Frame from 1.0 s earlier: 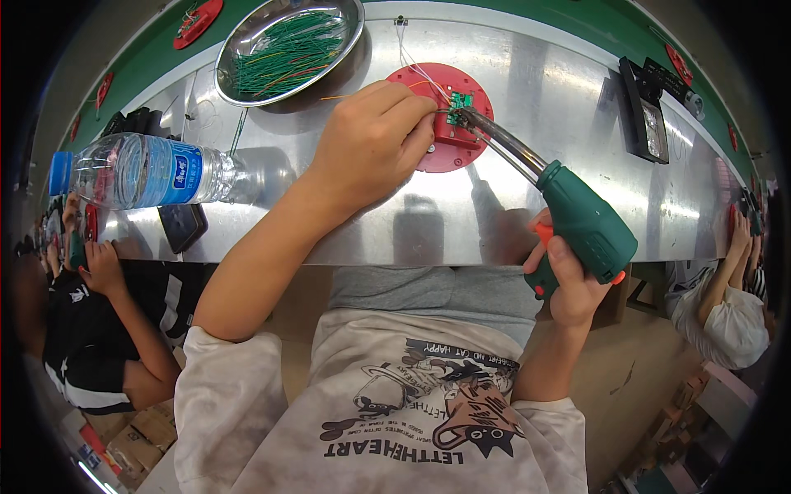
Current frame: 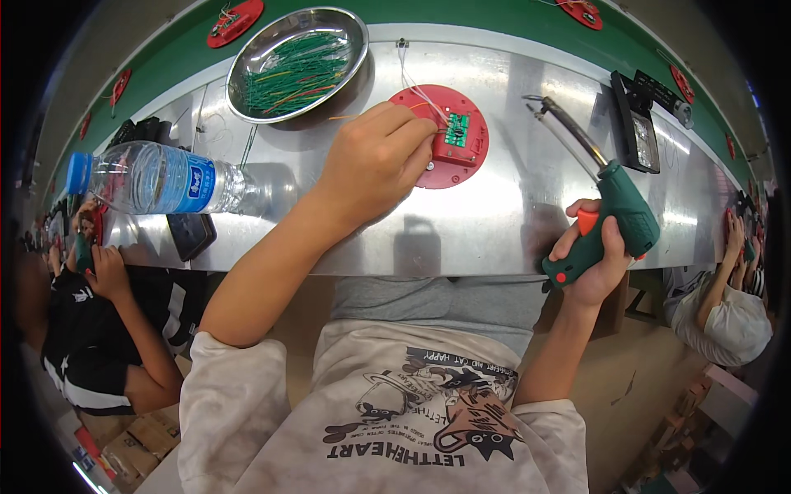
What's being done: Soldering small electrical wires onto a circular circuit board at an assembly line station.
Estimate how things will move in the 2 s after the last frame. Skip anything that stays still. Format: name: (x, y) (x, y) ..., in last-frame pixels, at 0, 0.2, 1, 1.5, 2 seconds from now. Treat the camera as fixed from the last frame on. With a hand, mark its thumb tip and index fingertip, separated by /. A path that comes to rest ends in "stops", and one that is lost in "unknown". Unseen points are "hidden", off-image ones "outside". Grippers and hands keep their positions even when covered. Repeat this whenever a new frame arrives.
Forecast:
green soldering gun: (622, 210) (620, 211) (675, 274) (666, 277) (673, 265)
red round base with circuit board: (440, 136) (447, 136) (488, 133) outside outside
red round base with circuit board: (581, 11) (581, 11) (581, 11) (594, 30) (544, 51)
left hand: (429, 140)/(430, 135) (429, 140)/(430, 134) (446, 155)/(450, 95) (613, 30)/(598, 17) (589, 29)/(560, 27)
right hand: (617, 218)/(591, 198) (614, 218)/(593, 195) (666, 265)/(653, 232) (659, 283)/(648, 255) (668, 262)/(656, 236)

